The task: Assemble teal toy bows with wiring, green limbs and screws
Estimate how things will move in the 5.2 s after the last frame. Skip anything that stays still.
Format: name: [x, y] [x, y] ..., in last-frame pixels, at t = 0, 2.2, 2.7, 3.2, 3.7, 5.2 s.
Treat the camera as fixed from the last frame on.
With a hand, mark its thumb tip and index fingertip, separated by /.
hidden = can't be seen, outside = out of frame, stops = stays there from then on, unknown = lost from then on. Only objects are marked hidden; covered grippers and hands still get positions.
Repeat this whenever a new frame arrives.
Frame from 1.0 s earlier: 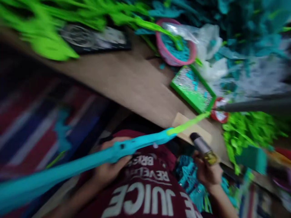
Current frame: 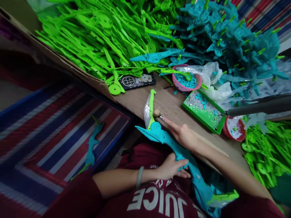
right hand: [170, 128]/[162, 118] outside outside outside outside outside

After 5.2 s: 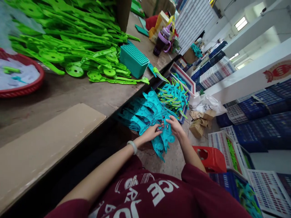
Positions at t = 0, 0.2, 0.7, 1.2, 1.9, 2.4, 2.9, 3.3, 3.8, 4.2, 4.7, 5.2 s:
teal bow half shell with wires: [159, 123] [159, 123] [155, 124] [163, 118] [182, 103] [193, 100] [148, 125] [143, 132] [145, 128] [147, 129] [144, 126] [119, 178]
left hand: [163, 132]/[162, 128] [158, 129]/[157, 131] [148, 128]/[147, 132] [143, 127]/[144, 128] [151, 145]/[153, 138] [153, 143]/[153, 138] [146, 131]/[151, 132] [144, 135]/[143, 135] [148, 135]/[147, 134] [149, 137]/[149, 136] [148, 131]/[148, 129] outside/[59, 144]
right hand: [165, 118]/[167, 119] [164, 120]/[166, 120] [165, 121]/[166, 122] [177, 117]/[177, 114] [179, 110]/[177, 111] [187, 106]/[185, 105] [158, 128]/[157, 128] [159, 125]/[156, 124] [159, 123]/[158, 122] [161, 116]/[162, 115] [191, 135]/[183, 129] [136, 162]/[116, 158]

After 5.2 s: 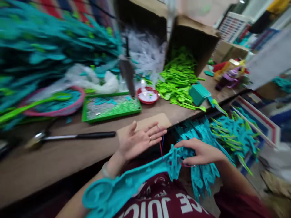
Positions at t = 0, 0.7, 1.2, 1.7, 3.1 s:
teal bow half shell with wires: [173, 162] [119, 126] [136, 130] [140, 130] [136, 128]
left hand: [143, 123]/[158, 127] [63, 133]/[69, 123] [122, 151]/[119, 139] [127, 148]/[123, 138] [108, 144]/[103, 130]
right hand: [184, 162]/[174, 150] [89, 136]/[83, 131] [113, 94]/[121, 96] [22, 69]/[31, 72] [152, 135]/[157, 129]

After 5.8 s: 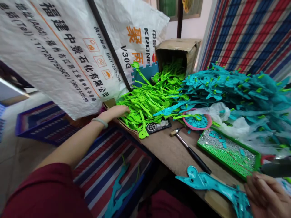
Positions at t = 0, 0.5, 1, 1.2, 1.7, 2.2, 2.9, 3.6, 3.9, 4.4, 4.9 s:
green bow limb with round end: hidden hidden [231, 152] [235, 167] outside outside [209, 179] [211, 161] [207, 155] [218, 171] [224, 173]
right hand: [255, 178]/[253, 180] [272, 177]/[271, 185] [274, 181]/[267, 183] [272, 198]/[270, 201] outside [218, 217]/outside [220, 207]/outside [225, 182]/[222, 187] [223, 184]/[216, 176] [218, 177]/[224, 187] [225, 184]/[228, 194]

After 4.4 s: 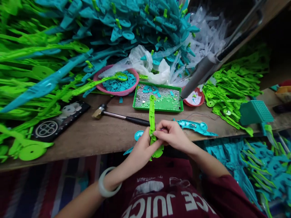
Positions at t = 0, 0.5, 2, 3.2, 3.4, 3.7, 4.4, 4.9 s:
green bow limb with round end: [152, 126] [157, 124] [159, 125] [144, 111] [148, 111] [154, 121] [161, 143] [162, 124]
left hand: [163, 138]/[160, 134] [161, 141]/[160, 127] [157, 133]/[160, 134] [148, 121]/[150, 119] [149, 123]/[152, 119] [154, 135]/[156, 128] [170, 138]/[170, 128] [161, 133]/[164, 122]
right hand: [150, 134]/[159, 135] [157, 135]/[163, 137] [160, 136]/[163, 139] [176, 142]/[181, 132] [165, 138]/[160, 132] [173, 139]/[172, 144] [172, 128]/[170, 134] [166, 127]/[165, 126]

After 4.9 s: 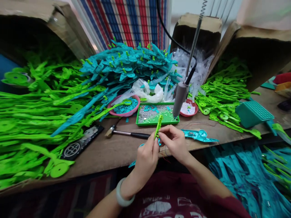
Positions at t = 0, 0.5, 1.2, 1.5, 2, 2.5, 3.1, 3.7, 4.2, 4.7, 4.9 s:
green bow limb with round end: [157, 132] [156, 133] [160, 137] [161, 137] [158, 137] [159, 140] [156, 145] [152, 152] [152, 152] [154, 149] [154, 150]
left hand: [157, 140]/[159, 131] [156, 141]/[159, 133] [159, 145]/[164, 136] [161, 146]/[164, 136] [158, 146]/[160, 135] [158, 149]/[161, 138] [154, 154]/[160, 148] [153, 154]/[159, 158] [152, 153]/[160, 150] [152, 154]/[156, 162] [151, 157]/[159, 156]
right hand: [159, 133]/[158, 133] [161, 136]/[155, 134] [163, 140]/[162, 140] [163, 140]/[161, 138] [161, 140]/[158, 140] [160, 141]/[163, 135] [156, 148]/[157, 149] [157, 147]/[154, 143] [158, 146]/[153, 146] [154, 149]/[153, 151] [154, 151]/[152, 153]

